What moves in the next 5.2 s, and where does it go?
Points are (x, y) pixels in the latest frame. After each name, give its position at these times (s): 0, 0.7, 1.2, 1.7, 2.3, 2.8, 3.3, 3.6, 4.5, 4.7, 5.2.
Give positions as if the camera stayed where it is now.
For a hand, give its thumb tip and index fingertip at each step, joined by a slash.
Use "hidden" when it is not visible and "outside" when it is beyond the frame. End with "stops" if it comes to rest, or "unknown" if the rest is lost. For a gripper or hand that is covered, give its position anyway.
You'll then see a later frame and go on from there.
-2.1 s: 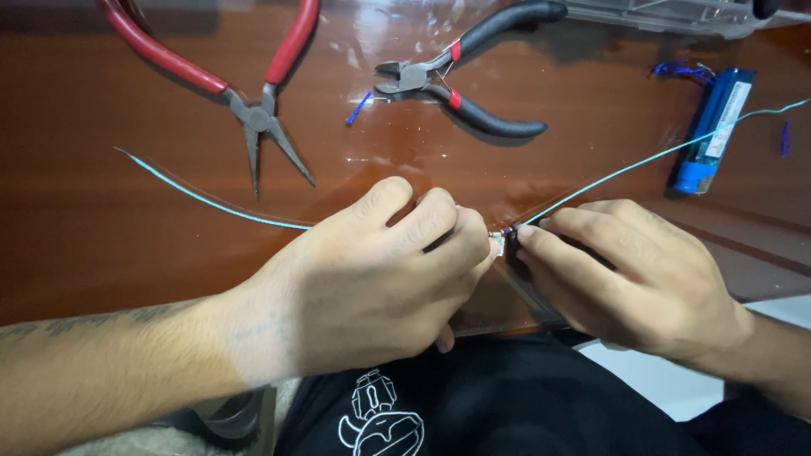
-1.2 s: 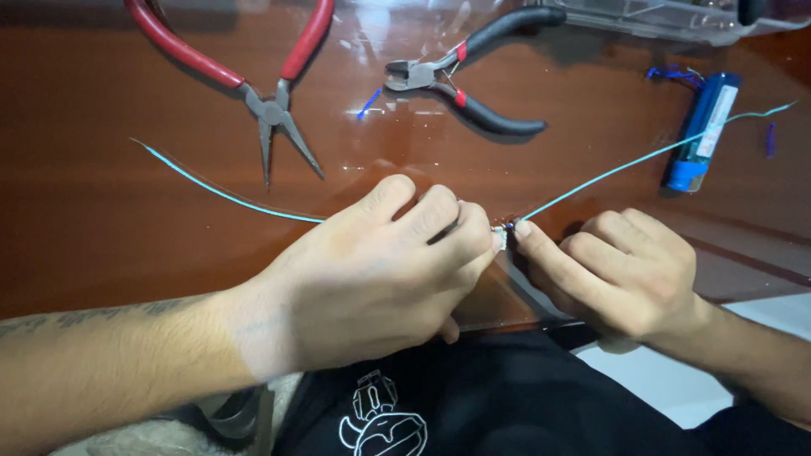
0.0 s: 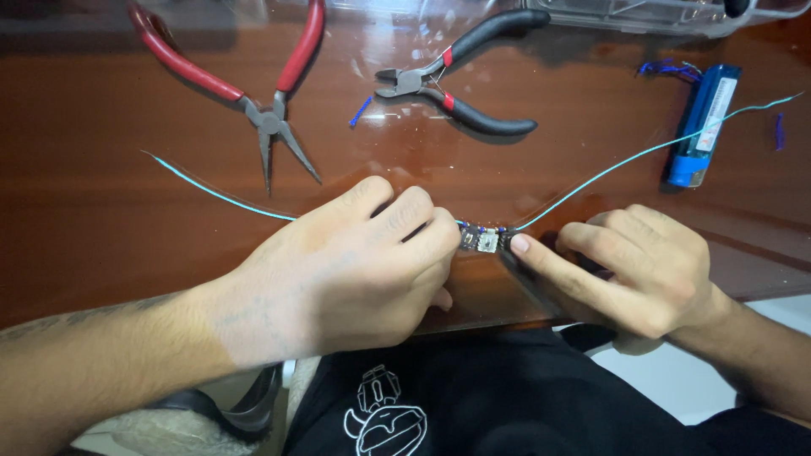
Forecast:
left hand: (460, 276)/(422, 249) (452, 280)/(416, 249) (448, 291)/(399, 258) (454, 303)/(441, 226) outside (363, 392)/(437, 51) (392, 374)/(428, 205) (408, 362)/(419, 202) (417, 343)/(391, 211) (416, 340)/(392, 209) (415, 334)/(384, 211)
right hand: (524, 253)/(517, 241) (546, 242)/(544, 222) (561, 239)/(547, 218) (576, 231)/(569, 214) (719, 147)/(752, 86) unknown

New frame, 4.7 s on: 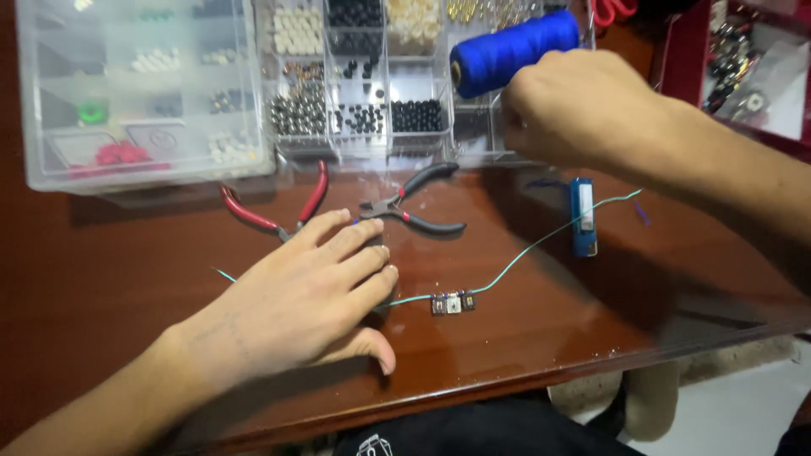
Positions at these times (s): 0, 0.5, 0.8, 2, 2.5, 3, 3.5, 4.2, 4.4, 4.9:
left hand: (405, 376)/(380, 278) (405, 371)/(375, 280) (406, 372)/(372, 281) (676, 222)/(693, 190) (595, 150)/(619, 141) (551, 156)/(589, 154) (441, 223)/(440, 215) (452, 245)/(459, 231) (461, 253)/(464, 243) (472, 275)/(476, 247)
right hand: (517, 124)/(547, 130) (526, 126)/(548, 132) (533, 127)/(534, 135) (684, 221)/(637, 207) (653, 203)/(639, 182) (627, 217)/(632, 204) (633, 301)/(596, 275) (514, 260)/(519, 247) (507, 266)/(521, 254) (510, 281)/(522, 275)

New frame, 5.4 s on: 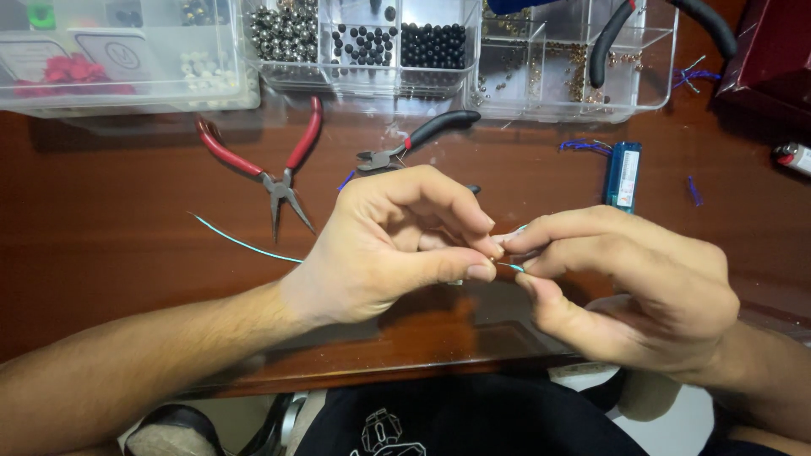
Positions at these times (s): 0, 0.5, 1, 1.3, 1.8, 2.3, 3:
turquoise cord with three square charms: (455, 276) (453, 271) (448, 271) (440, 266) (436, 269) (418, 273) (210, 446)
left hand: (482, 269)/(481, 227) (488, 275)/(484, 236) (492, 278)/(494, 246) (495, 276)/(497, 251) (498, 280)/(498, 259) (492, 269)/(504, 240) (642, 329)/(725, 286)
right hand: (519, 278)/(535, 272) (517, 284)/(527, 278) (513, 284)/(524, 280) (515, 288)/(529, 284) (517, 286)/(527, 278) (505, 286)/(505, 260) (605, 254)/(621, 239)

